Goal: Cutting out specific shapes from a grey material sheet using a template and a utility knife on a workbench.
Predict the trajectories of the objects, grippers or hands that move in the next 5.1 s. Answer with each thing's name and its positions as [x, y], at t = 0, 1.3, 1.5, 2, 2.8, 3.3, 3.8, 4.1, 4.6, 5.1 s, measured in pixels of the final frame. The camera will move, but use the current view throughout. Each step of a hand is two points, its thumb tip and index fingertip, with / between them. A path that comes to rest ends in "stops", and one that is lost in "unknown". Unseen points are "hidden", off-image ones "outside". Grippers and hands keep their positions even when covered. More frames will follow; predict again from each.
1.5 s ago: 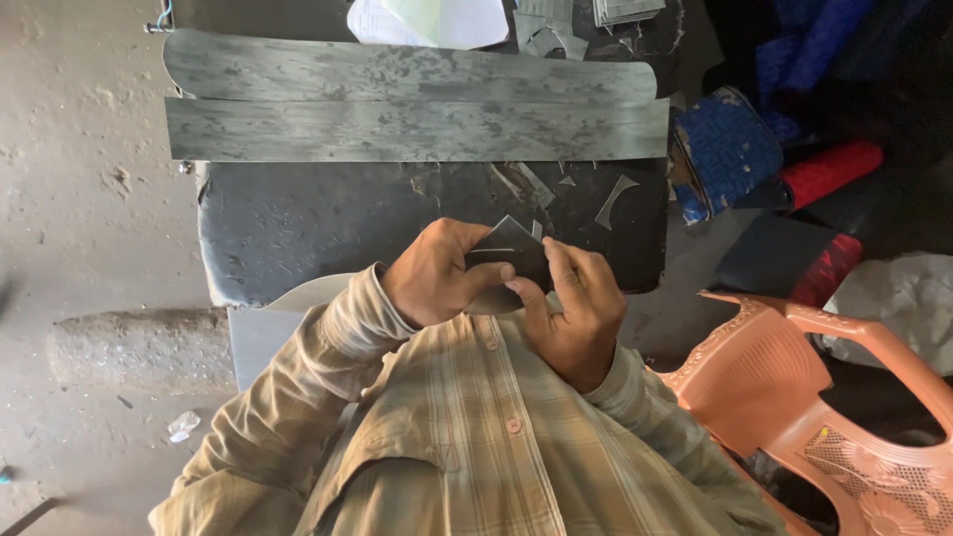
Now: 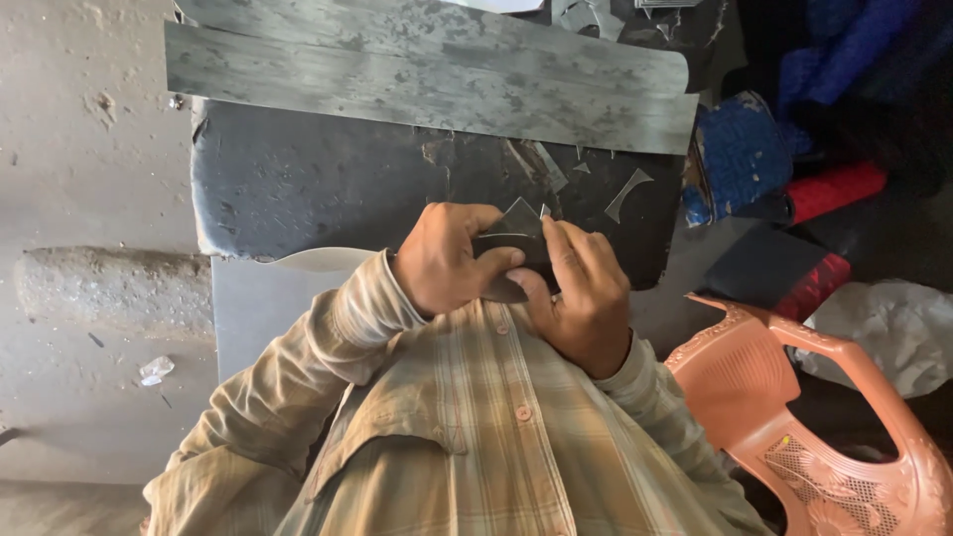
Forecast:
long grey sheet strip: [432, 275] [461, 271] [456, 271] [458, 262] [446, 240] [400, 219] [418, 238] [406, 234] [392, 240] [310, 256]
yellow utility knife: [545, 217] [545, 217] [545, 217] [545, 217] [545, 217] [545, 217] [545, 217] [539, 247] [552, 221] [441, 286]
curved grey offcut: hidden hidden [504, 244] [509, 216] [499, 255] hidden hidden hidden hidden hidden
left hand: [513, 260]/[506, 254] [498, 242]/[489, 234] [500, 243]/[497, 231] [504, 225]/[502, 216] [505, 169]/[502, 164] [450, 76]/[452, 76] [485, 153]/[468, 134] [450, 139]/[434, 134] [504, 57]/[481, 71] [437, 14]/[413, 40]
right hand: [514, 268]/[547, 216] [519, 238]/[521, 233] [520, 243]/[519, 239] [531, 244]/[532, 233] [530, 234]/[536, 228] [554, 252]/[560, 240] [559, 166]/[546, 173] [534, 244]/[559, 251] [532, 211]/[538, 218] [512, 174]/[527, 150]

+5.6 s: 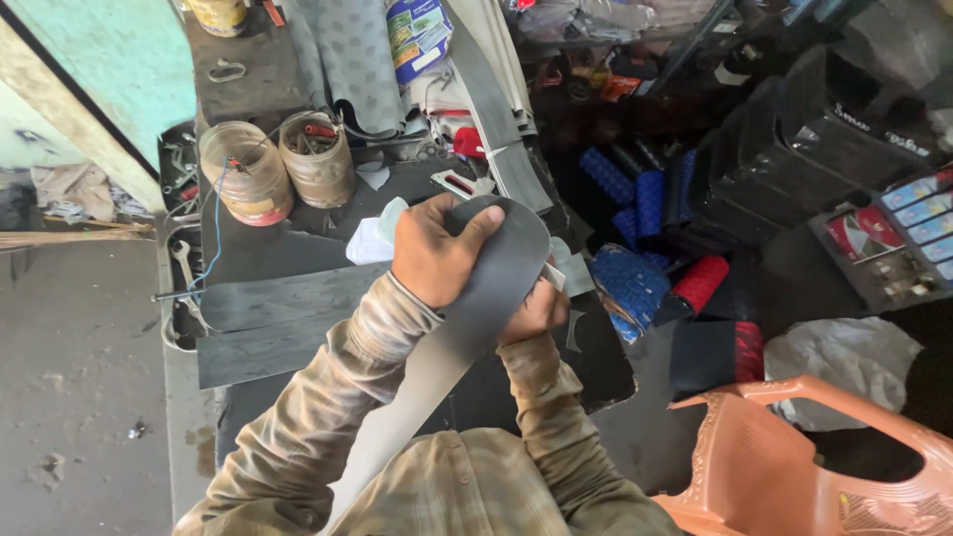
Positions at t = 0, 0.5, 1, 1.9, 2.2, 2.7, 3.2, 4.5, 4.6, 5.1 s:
long grey sheet strip: [432, 365] [429, 361] [423, 358] [423, 369] [463, 335] [487, 306] [470, 358] [522, 426] [515, 429] [500, 362]
yellow utility knife: [548, 277] [540, 266] [530, 252] [543, 289] [555, 258] [501, 271] [575, 248] [541, 310] [538, 315] [530, 303]
left hand: [496, 213]/[474, 231] [483, 218]/[458, 237] [476, 216]/[453, 231] [496, 289]/[485, 272] [483, 294]/[464, 299] [488, 307]/[480, 301] [477, 322]/[451, 337] [527, 393]/[514, 402] [530, 400]/[510, 404] [504, 321]/[477, 339]
right hand: [498, 266]/[527, 262] [479, 251]/[518, 242] [470, 237]/[505, 219] [543, 295]/[528, 302] [551, 265]/[550, 259] [527, 280]/[526, 257] [578, 259]/[581, 256] [513, 346]/[521, 323] [521, 318]/[530, 304] [566, 298]/[566, 299]

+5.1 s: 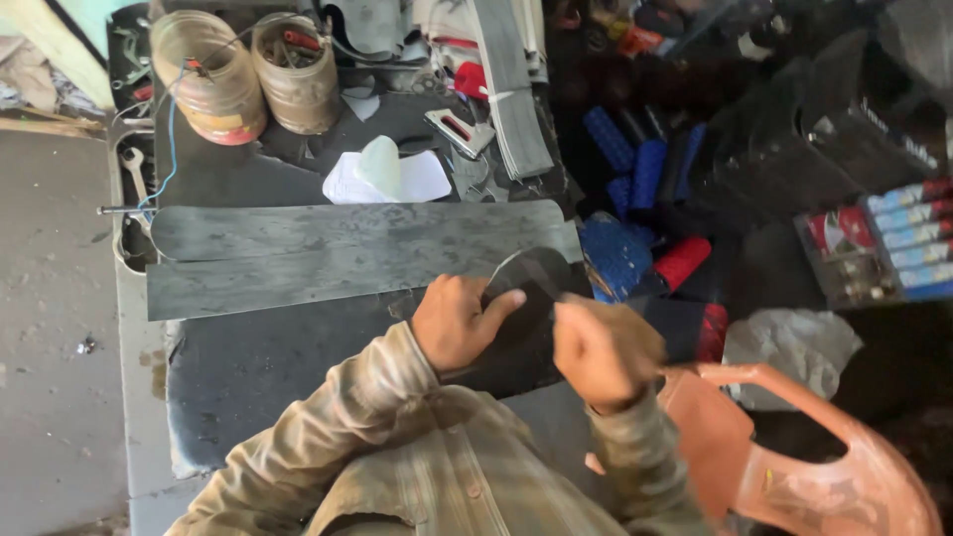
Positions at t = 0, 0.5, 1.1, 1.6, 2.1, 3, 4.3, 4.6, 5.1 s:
long grey sheet strip: [506, 342] [526, 291] [455, 335] [529, 288] [523, 312] [352, 258] [427, 347] [423, 354] [426, 355]
yellow utility knife: [557, 295] [514, 273] [615, 264] [644, 247] [611, 294] [580, 337] hidden hidden hidden
left hand: [517, 300]/[483, 313] [514, 295]/[502, 308] [484, 286]/[492, 262] [461, 341]/[460, 311] [336, 333]/[331, 336] [37, 45]/[91, 45] [466, 321]/[470, 303] [468, 324]/[476, 304] [483, 310]/[489, 285]
right hand: [599, 296]/[597, 294] [539, 289]/[532, 266] [620, 261]/[608, 263] [672, 233]/[660, 240] unknown

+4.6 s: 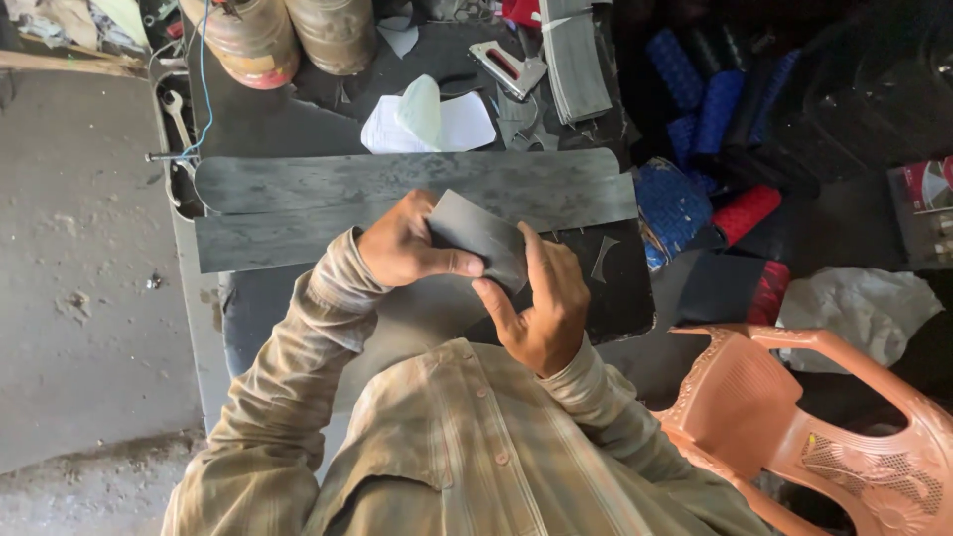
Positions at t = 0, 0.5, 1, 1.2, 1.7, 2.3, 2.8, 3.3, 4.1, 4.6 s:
long grey sheet strip: [432, 298] [435, 299] [445, 313] [444, 314] [458, 319] [484, 313] [487, 319] [478, 313] [483, 324] [487, 319]
left hand: [478, 270]/[488, 250] [495, 257]/[503, 232] [499, 268]/[501, 259] [500, 271]/[501, 260] [503, 283]/[506, 218] [502, 310]/[500, 230] [510, 308]/[505, 275] [503, 309]/[489, 258] [503, 305]/[497, 273] [497, 308]/[487, 274]
right hand: [479, 278]/[526, 221] [491, 264]/[530, 220] [493, 277]/[528, 222] [494, 278]/[524, 231] [513, 278]/[536, 240] [509, 295]/[525, 239] [514, 294]/[521, 271] [510, 294]/[509, 248] [517, 297]/[509, 272] [532, 280]/[532, 257]

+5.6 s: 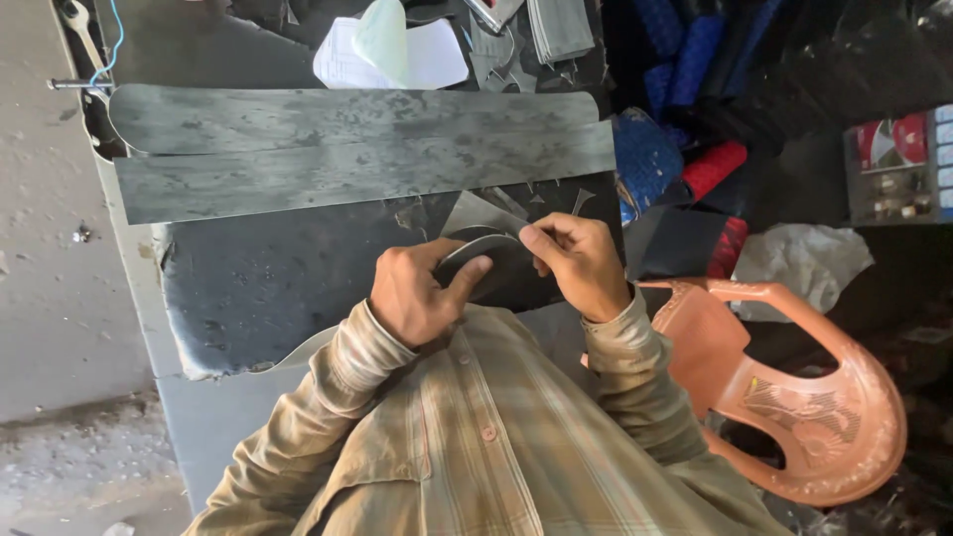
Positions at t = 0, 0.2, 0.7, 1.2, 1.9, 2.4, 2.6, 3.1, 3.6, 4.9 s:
long grey sheet strip: [469, 280] [488, 289] [441, 268] [425, 255] [427, 256] [534, 278] [559, 286] [604, 276] [616, 340] [601, 260]
yellow utility knife: hidden [520, 235] [520, 235] [508, 231] [538, 194] [679, 196] [695, 196] [705, 158] [742, 17] [770, 157]
curved grey offcut: [479, 213] [516, 204] [585, 200] [578, 191] [578, 191] hidden hidden hidden hidden hidden
left hand: [483, 260]/[463, 262] [503, 279]/[484, 283] [449, 246]/[429, 250] [473, 144]/[464, 159] [458, 142]/[422, 176] [644, 101]/[583, 140] [666, 112]/[603, 139] [684, 111]/[638, 116] [687, 228]/[643, 226] [669, 163]/[631, 154]
right hand: [525, 229]/[525, 240] [522, 216]/[532, 234] [575, 213]/[576, 225] [502, 240]/[523, 236] [531, 202]/[530, 205] [637, 149]/[637, 136] [636, 135]/[646, 124] [635, 123]/[668, 124] [714, 19]/[692, 28] [734, 142]/[712, 130]

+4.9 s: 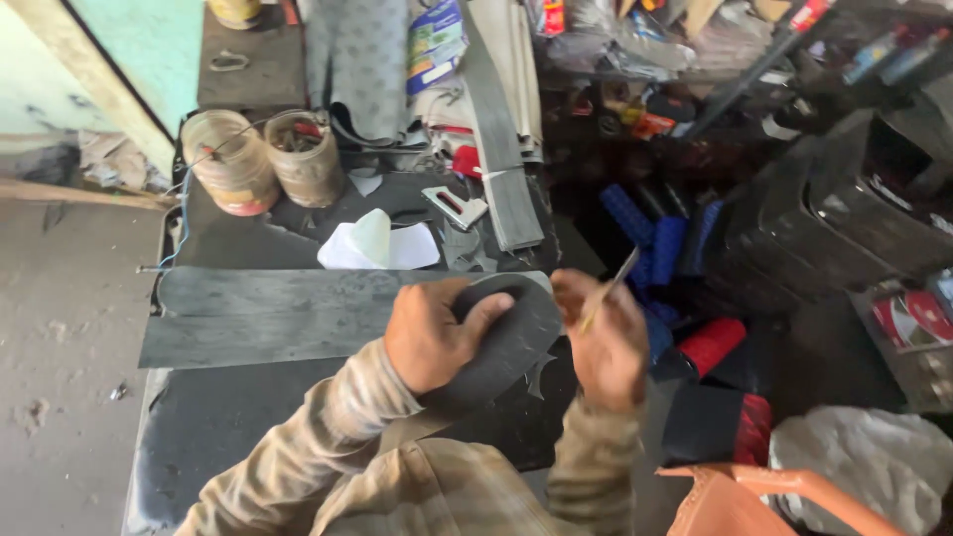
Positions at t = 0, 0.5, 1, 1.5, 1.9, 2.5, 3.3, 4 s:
long grey sheet strip: [476, 372] [484, 349] [500, 323] [500, 335] [457, 382] [488, 329] [381, 343] [385, 312]
yellow utility knife: [603, 295] [550, 294] [503, 289] [631, 202] [576, 299] [634, 270] [618, 374] [624, 335]
left hand: [508, 299]/[494, 297] [498, 321]/[473, 331] [504, 332]/[478, 337] [496, 347]/[473, 354] [467, 343]/[448, 357] [450, 374]/[447, 364] [272, 353]/[272, 321] [255, 309]/[254, 289]
right hand: [590, 289]/[578, 283] [564, 289]/[565, 274] [534, 301]/[515, 280] [630, 243]/[631, 227] [581, 301]/[583, 289] [622, 272]/[624, 251] [618, 359]/[624, 361] [595, 333]/[626, 319]

